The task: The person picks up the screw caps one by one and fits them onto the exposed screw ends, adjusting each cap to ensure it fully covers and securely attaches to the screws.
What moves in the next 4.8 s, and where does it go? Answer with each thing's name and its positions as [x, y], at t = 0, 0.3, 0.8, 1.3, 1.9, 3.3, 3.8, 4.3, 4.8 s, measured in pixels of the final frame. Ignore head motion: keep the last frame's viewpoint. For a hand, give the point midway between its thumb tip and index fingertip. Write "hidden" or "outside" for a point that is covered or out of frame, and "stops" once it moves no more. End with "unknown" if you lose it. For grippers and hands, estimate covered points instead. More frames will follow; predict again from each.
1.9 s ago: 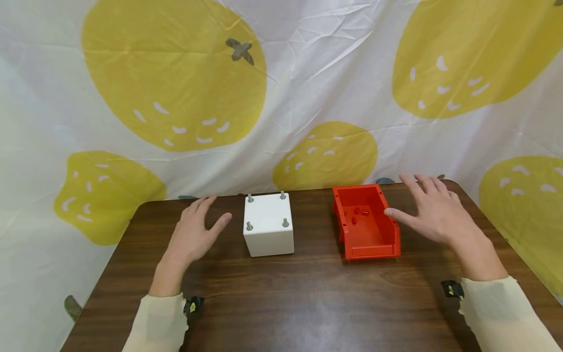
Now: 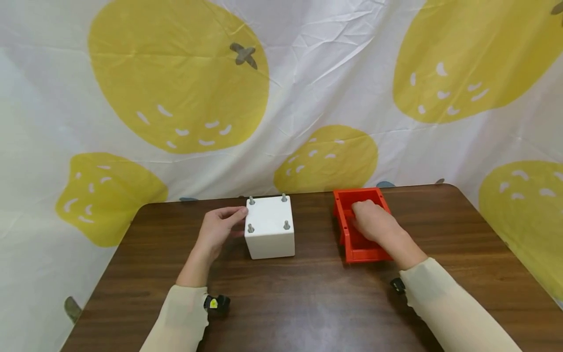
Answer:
right hand: [354, 218] [353, 220] [353, 223] [353, 222] [352, 221] [349, 223] [350, 217] [349, 208] [338, 204]

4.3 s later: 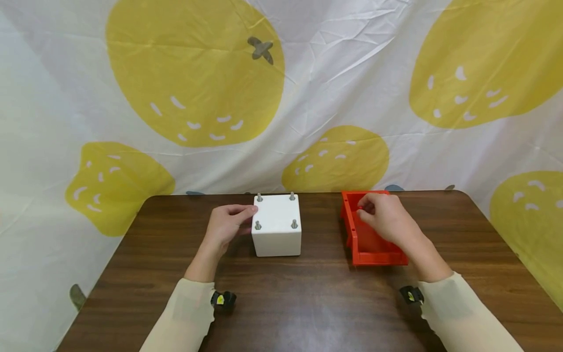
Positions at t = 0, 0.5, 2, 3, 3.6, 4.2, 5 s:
small red screw cap: hidden hidden [314, 210] [299, 216] [296, 217] stops
right hand: [357, 210] [347, 206] [313, 213] [298, 218] stops

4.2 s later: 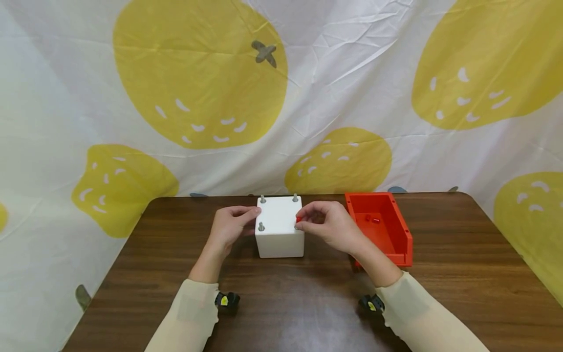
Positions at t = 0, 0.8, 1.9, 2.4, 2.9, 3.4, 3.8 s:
right hand: [299, 221] [299, 223] [298, 225] [302, 223] [327, 210] [351, 199] [357, 201]

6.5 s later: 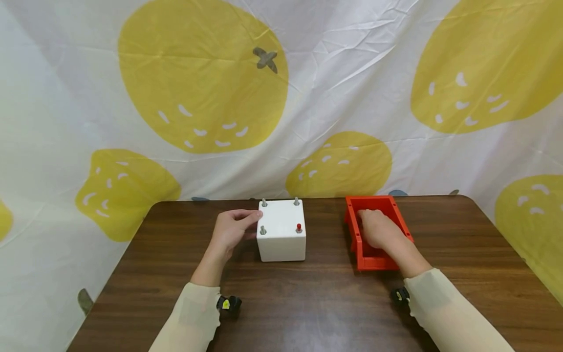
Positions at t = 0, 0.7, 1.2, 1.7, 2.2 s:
right hand: [359, 224] [360, 225] [359, 216] [358, 205] [352, 201]

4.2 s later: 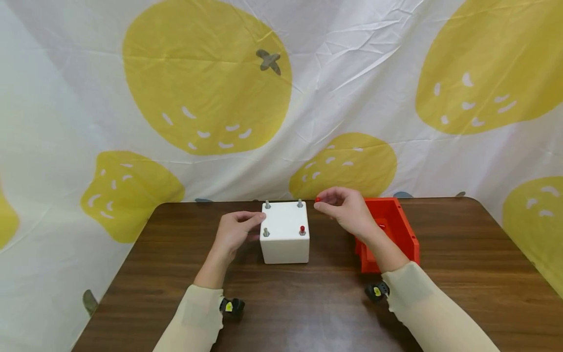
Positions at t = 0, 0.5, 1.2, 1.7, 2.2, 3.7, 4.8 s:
small red screw cap: [318, 199] [310, 197] [303, 197] [301, 198] stops
right hand: [317, 201] [310, 199] [303, 199] [302, 200] [301, 201] [301, 203] [324, 202]

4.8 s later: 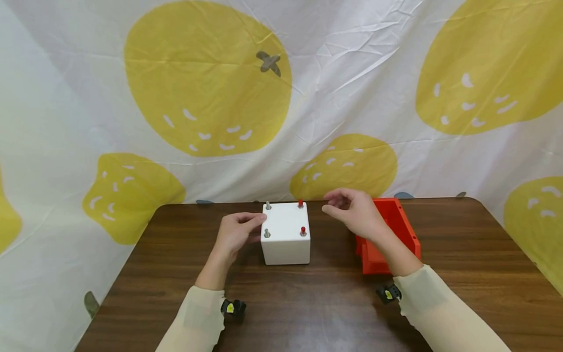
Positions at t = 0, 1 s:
right hand: [325, 203] [360, 206]

